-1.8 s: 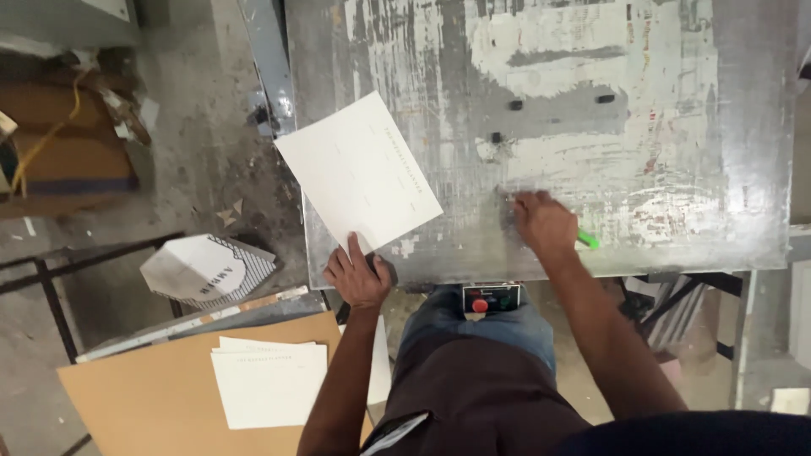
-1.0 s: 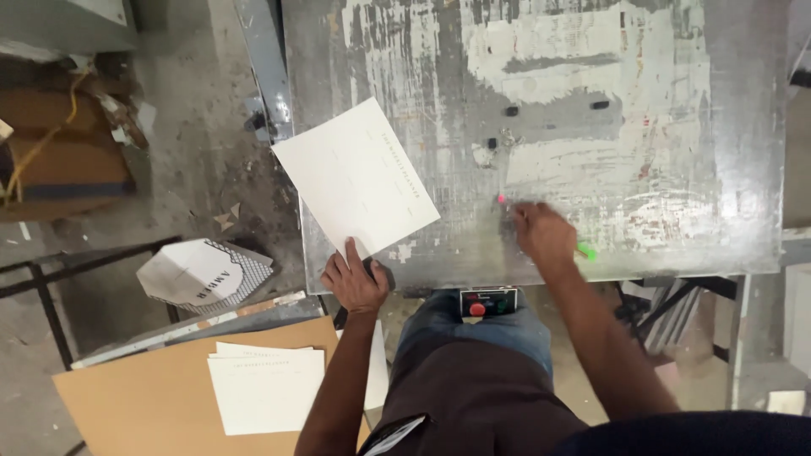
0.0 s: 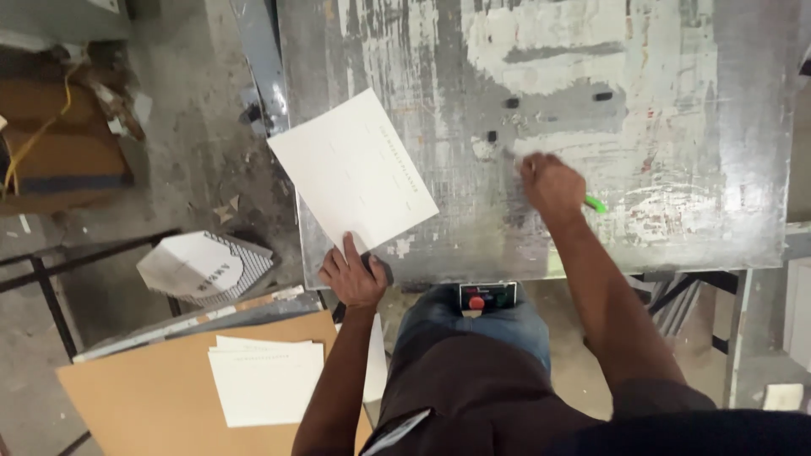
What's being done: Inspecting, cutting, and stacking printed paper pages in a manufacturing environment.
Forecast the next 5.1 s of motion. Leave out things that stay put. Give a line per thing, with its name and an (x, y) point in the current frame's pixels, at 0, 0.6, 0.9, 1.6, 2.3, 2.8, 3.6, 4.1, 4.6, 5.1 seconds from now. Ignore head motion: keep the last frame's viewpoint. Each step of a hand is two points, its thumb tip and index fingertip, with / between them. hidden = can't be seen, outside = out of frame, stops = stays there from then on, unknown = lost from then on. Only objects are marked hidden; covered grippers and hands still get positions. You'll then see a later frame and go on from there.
green utility knife: (560, 184) (560, 183) (565, 183) (657, 234) (577, 189) (563, 185) (560, 188) (563, 182) (560, 171) (563, 166)
right hand: (523, 167)/(530, 166) (524, 167)/(533, 167) (528, 166)/(537, 163) (636, 220)/(649, 210) (546, 197)/(544, 184) (524, 189)/(519, 179) (522, 186)/(521, 173) (528, 173)/(528, 162) (525, 171)/(524, 156) (529, 166)/(526, 155)

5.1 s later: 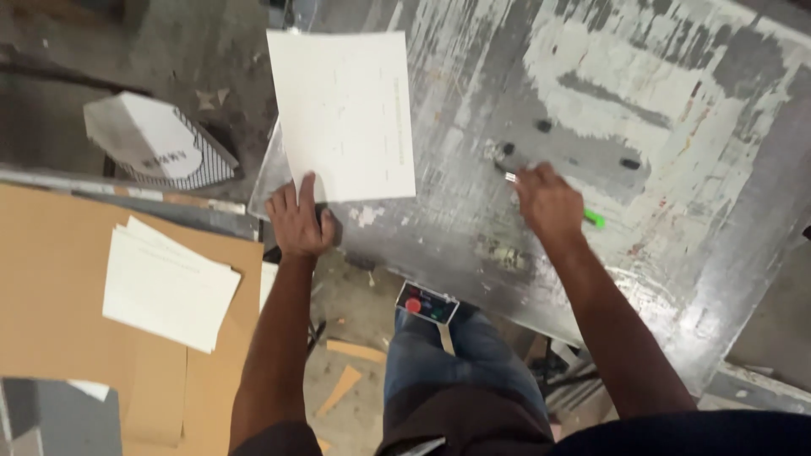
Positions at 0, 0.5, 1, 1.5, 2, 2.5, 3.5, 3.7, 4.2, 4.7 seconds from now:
green utility knife: (549, 196) (540, 222) (522, 210) (502, 200) (481, 209) (484, 207) (425, 207) (345, 213) (495, 245) (523, 276)
white printed planner sheet: (343, 117) (343, 118) (332, 102) (332, 92) (342, 99) (341, 101) outside outside (170, 17) (354, 55)
left hand: (329, 206)/(309, 171) (328, 210)/(309, 174) (317, 197)/(297, 160) (302, 185)/(286, 145) (299, 184)/(291, 146) (297, 184)/(289, 145) (17, 140)/outside outside (182, 143)/(127, 99) (331, 210)/(294, 150)
right hand: (517, 182)/(519, 170) (517, 221)/(516, 201) (513, 202)/(528, 182) (496, 179)/(512, 157) (478, 189)/(492, 159) (481, 181)/(498, 161) (413, 187)/(420, 164) (317, 204)/(300, 183) (489, 239)/(506, 220) (528, 256)/(540, 243)

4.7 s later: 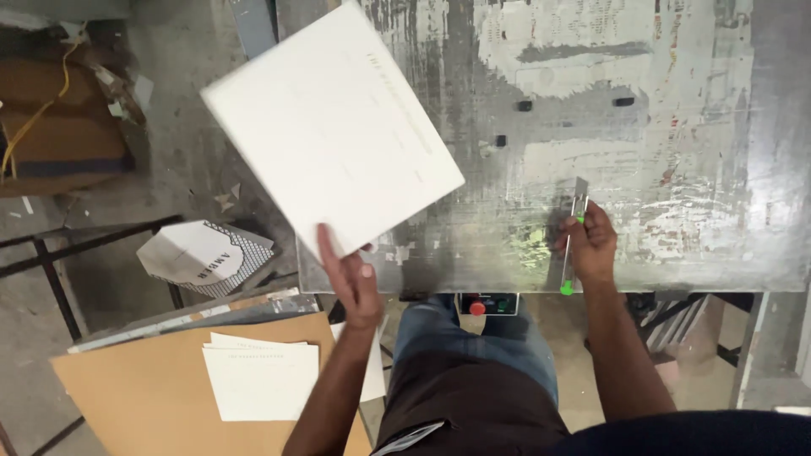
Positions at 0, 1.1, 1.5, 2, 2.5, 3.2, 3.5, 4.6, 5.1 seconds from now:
green utility knife: (574, 241) (633, 206) (575, 176) (522, 190) (573, 173) (573, 145) (574, 159) (570, 131) (563, 133)
white printed planner sheet: (333, 130) (337, 147) (340, 145) (341, 145) (341, 143) (341, 146) stops
left hand: (371, 270)/(319, 232) (387, 224)/(344, 216) (389, 223)/(349, 213) (390, 224)/(350, 213) stops
right hand: (570, 220)/(577, 202) (621, 196)/(621, 171) (547, 183)/(539, 164) (491, 189)/(491, 172) (544, 169)/(539, 146) (553, 137)/(538, 115) (555, 145)/(534, 122) (545, 118)/(539, 95) (542, 128)/(528, 102)

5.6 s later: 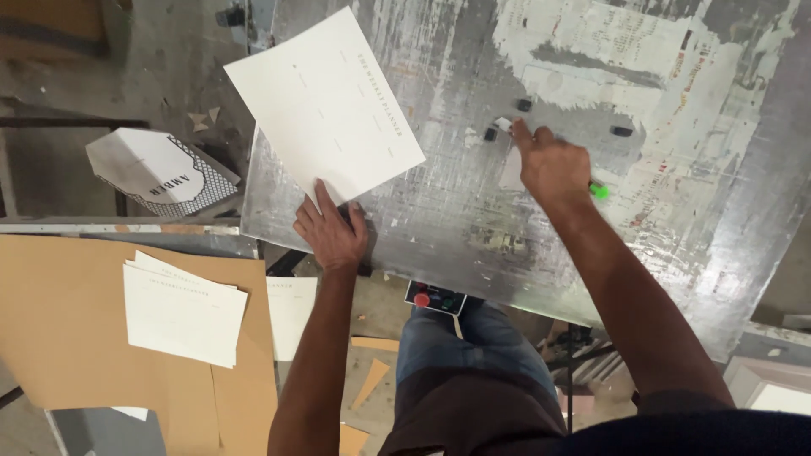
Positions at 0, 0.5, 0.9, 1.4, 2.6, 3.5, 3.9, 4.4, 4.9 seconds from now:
green utility knife: (551, 158) (549, 156) (550, 164) (591, 184) (565, 161) (538, 199) (554, 167) (545, 180) (530, 206)
right hand: (530, 146)/(521, 119) (528, 145)/(515, 121) (526, 149)/(522, 125) (569, 169)/(581, 140) (540, 155)/(522, 142) (520, 195)/(502, 172) (536, 160)/(520, 143) (535, 181)/(518, 145) (498, 210)/(485, 188)

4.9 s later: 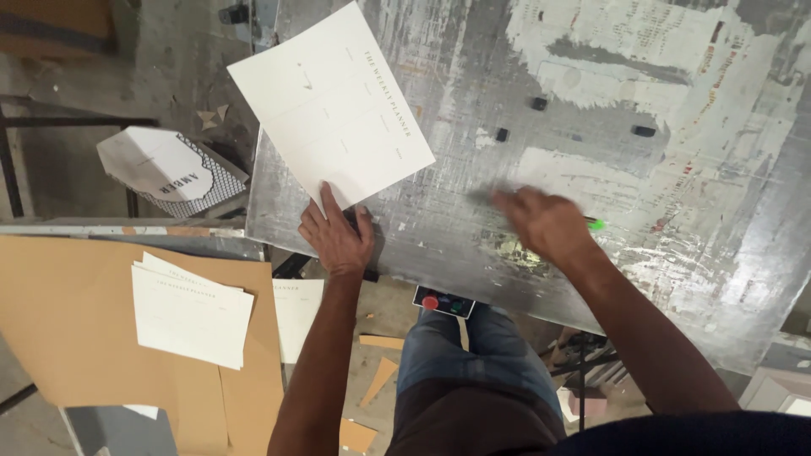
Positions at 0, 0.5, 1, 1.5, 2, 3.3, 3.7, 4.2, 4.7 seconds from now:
green utility knife: (542, 212) (576, 199) (523, 214) (610, 212) (690, 230) (716, 187) (680, 220) (718, 228) (595, 232)
right hand: (507, 214)/(494, 190) (561, 193)/(555, 174) (510, 214)/(487, 197) (593, 202)/(592, 185) (679, 207)/(682, 193) (705, 159)/(705, 152) (670, 190)/(682, 199) (719, 198)/(717, 190) (600, 213)/(586, 193)

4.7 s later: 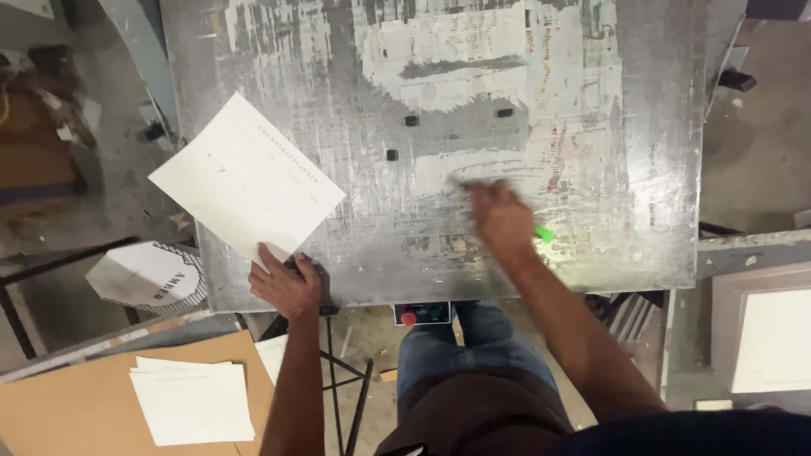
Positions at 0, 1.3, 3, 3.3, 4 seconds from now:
green utility knife: (504, 209) (465, 183) (625, 431) (616, 447) outside
white printed planner sheet: (247, 184) (241, 187) hidden hidden outside
right hand: (501, 191)/(484, 179) (462, 164)/(461, 157) (597, 379)/(603, 376) (588, 408)/(598, 412) (645, 410)/(657, 397)

